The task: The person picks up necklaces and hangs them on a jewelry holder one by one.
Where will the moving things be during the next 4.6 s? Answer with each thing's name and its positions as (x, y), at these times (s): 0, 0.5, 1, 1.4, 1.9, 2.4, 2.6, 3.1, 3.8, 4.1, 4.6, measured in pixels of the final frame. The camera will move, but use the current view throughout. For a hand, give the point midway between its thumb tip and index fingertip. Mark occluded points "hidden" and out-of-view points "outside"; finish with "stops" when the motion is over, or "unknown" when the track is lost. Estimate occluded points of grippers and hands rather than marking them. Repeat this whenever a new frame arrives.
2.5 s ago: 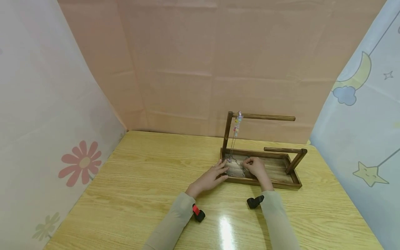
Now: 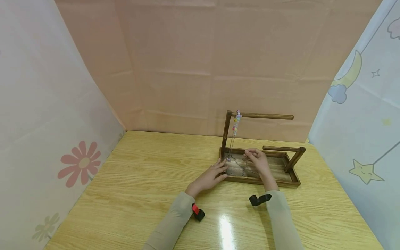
thin gold chain necklace with small charms: (245, 163) (245, 162) (244, 161) (243, 161) (243, 160) (242, 160) (242, 160) (241, 159) (242, 157) (243, 156) (244, 153)
right hand: (250, 152) (249, 152) (249, 150) (249, 149) (248, 149) (247, 149) (247, 149) (246, 148) (247, 145) (249, 144) (250, 140)

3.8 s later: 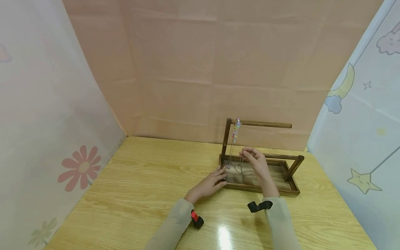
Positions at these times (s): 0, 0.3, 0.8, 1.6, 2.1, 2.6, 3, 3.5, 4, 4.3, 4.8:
thin gold chain necklace with small charms: (241, 163) (242, 162) (243, 159) (244, 157) (244, 156) (244, 155) (247, 153) (248, 152) (250, 150) (252, 149) (254, 150)
right hand: (247, 152) (248, 150) (249, 147) (251, 143) (252, 141) (253, 139) (256, 138) (258, 136) (259, 134) (262, 134) (265, 133)

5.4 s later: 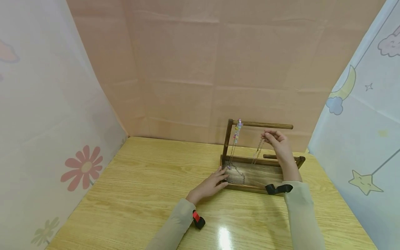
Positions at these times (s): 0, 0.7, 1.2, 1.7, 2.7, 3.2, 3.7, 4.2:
thin gold chain necklace with small charms: (258, 151) (264, 151) (270, 151) (271, 150) (277, 151) (280, 151) (284, 150) (286, 149)
right hand: (270, 133) (276, 133) (282, 133) (284, 133) (291, 133) (295, 132) (298, 132) (300, 130)

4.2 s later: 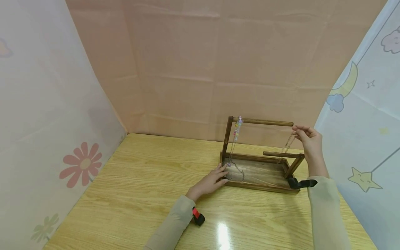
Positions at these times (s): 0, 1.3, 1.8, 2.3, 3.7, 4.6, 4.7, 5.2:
thin gold chain necklace with small charms: (286, 147) (287, 139) (284, 139) (286, 139) (278, 138) (272, 137) stops
right hand: (301, 128) (301, 120) (298, 119) (298, 119) (290, 119) (285, 118) (285, 118) (282, 118)

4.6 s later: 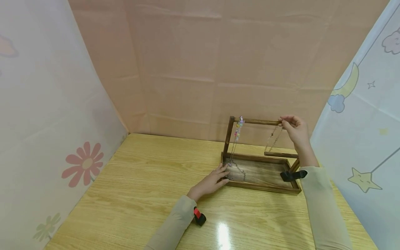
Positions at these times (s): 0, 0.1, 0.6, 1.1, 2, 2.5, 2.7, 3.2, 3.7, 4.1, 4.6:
thin gold chain necklace with small charms: (273, 138) (272, 138) (272, 137) (270, 137) (265, 137) (263, 137) (262, 137) (259, 138) stops
right hand: (286, 118) (286, 118) (283, 118) (280, 118) (276, 118) (274, 118) (273, 118) (270, 119) (267, 121) (267, 123) (268, 125)

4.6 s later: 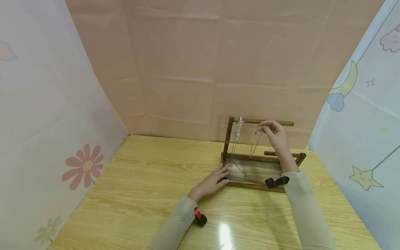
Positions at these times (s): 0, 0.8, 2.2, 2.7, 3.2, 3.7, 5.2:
right hand: (267, 125) (266, 128) (265, 139) (262, 142) (256, 146) (252, 150) (244, 162)

